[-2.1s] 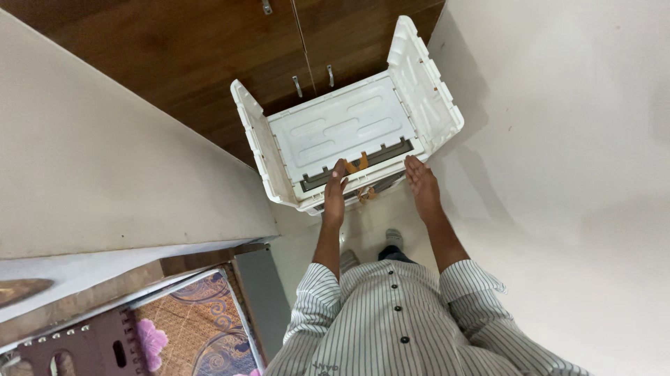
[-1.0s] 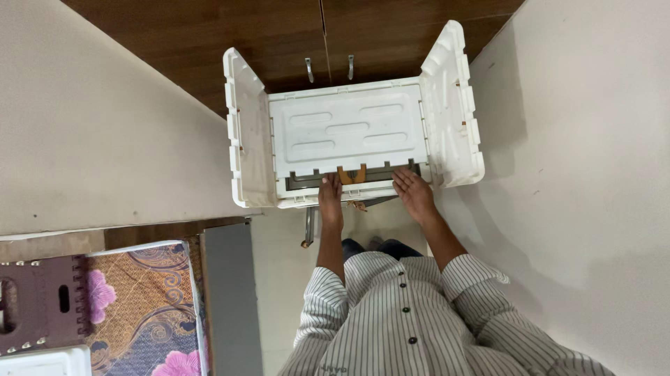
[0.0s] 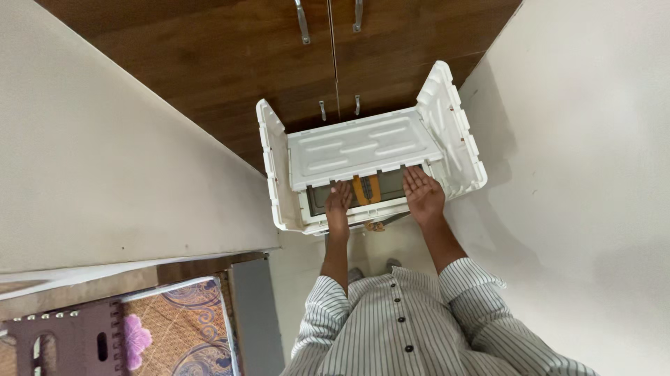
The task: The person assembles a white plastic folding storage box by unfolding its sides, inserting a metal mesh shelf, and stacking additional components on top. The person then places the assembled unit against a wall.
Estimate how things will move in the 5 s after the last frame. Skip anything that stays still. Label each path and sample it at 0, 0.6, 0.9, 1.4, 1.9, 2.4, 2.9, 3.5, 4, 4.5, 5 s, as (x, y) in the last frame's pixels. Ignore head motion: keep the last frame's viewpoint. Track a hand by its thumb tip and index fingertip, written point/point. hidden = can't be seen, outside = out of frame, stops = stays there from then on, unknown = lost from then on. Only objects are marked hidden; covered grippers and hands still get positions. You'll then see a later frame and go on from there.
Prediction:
white plastic folding storage box: (366, 162) (373, 167) (384, 172) (387, 177) (392, 191) (389, 193) (390, 184) (396, 188) (387, 195) stops
left hand: (333, 189)/(340, 181) (325, 174)/(333, 161) (323, 165)/(330, 151) (324, 152)/(328, 134) (325, 147)/(324, 131) (323, 148)/(320, 130) (340, 153)/(320, 125) (370, 146)/(356, 114) (377, 140)/(364, 110) stops
right hand: (430, 176)/(414, 168) (431, 156)/(417, 143) (437, 148)/(425, 133) (424, 141)/(415, 128) (432, 136)/(418, 121) (426, 133)/(416, 118) (434, 133)/(424, 118) (454, 126)/(439, 111) (452, 124)/(438, 115) (448, 128)/(426, 123) (445, 127)/(425, 124)

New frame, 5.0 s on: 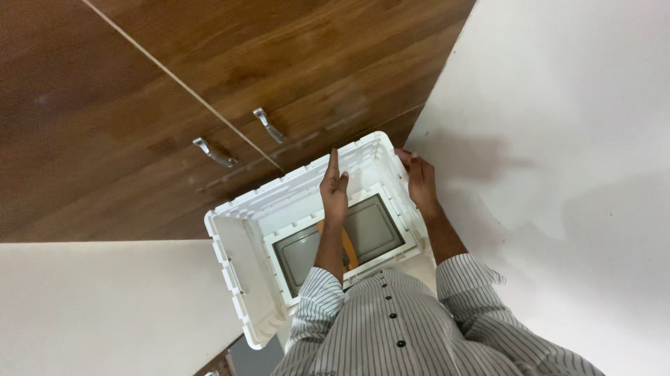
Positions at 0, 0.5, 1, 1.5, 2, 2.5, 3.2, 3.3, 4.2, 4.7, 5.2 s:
white plastic folding storage box: (325, 232) (320, 226) (333, 225) (333, 225) (333, 225) (360, 234) (376, 228) (373, 223) (372, 204) stops
left hand: (346, 174)/(334, 151) (339, 182)/(329, 164) (320, 187)/(316, 171) (311, 201)/(305, 186) (290, 213)/(281, 195) (304, 211)/(297, 200) (305, 206)/(302, 194) (301, 203)/(296, 191) (312, 196)/(311, 183) (341, 192)/(341, 187) (352, 202)/(345, 192)
right hand: (414, 154)/(398, 153) (418, 151)/(401, 147) (408, 149)/(388, 148) (390, 164)/(375, 161) (366, 174)/(357, 167) (360, 179)/(353, 172) (359, 177)/(354, 168) (360, 177)/(353, 168) (390, 165)/(382, 161) (403, 171)/(398, 167) (397, 186)/(397, 185)

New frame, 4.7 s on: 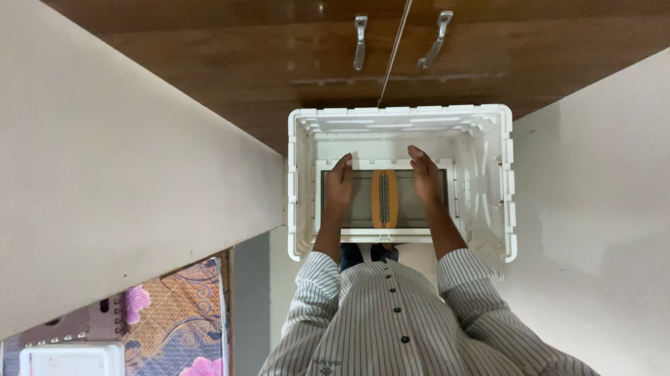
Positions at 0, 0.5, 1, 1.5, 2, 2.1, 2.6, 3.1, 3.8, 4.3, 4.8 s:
white plastic folding storage box: (396, 184) (396, 184) (387, 194) (386, 197) (391, 207) (390, 211) (385, 212) (396, 220) (404, 219) (412, 201) (422, 190)
left hand: (349, 160)/(349, 153) (353, 170)/(347, 158) (357, 177)/(353, 170) (357, 184)/(355, 172) (362, 191)/(359, 178) (360, 193)/(360, 180) (357, 203)/(357, 188) (366, 214)/(367, 199) (371, 230)/(374, 216) (377, 233)/(380, 221) (394, 234)/(394, 225)
right hand: (420, 154)/(412, 147) (403, 165)/(401, 163) (394, 169)/(394, 168) (395, 168)/(395, 170) (403, 174)/(404, 179) (403, 177)/(405, 182) (404, 187)/(405, 188) (422, 202)/(417, 199) (439, 227)/(431, 213) (453, 238)/(444, 220) (464, 243)/(457, 228)

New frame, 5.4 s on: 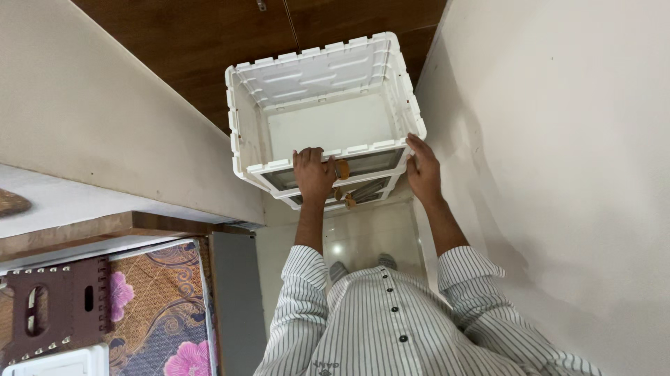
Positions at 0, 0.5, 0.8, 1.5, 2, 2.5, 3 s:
white plastic folding storage box: (325, 120) (314, 123) (315, 120) (310, 121) (305, 135) stops
left hand: (331, 157)/(322, 152) (337, 159)/(333, 153) (333, 159)/(333, 154) (327, 164)/(326, 150) (279, 194)/(280, 179) (227, 216)/(230, 200) (190, 216)/(197, 200)
right hand: (411, 157)/(407, 139) (409, 160)/(413, 141) (406, 160)/(412, 139) (400, 160)/(403, 141) (375, 168)/(375, 152) (318, 184)/(317, 166) (266, 195)/(264, 177)

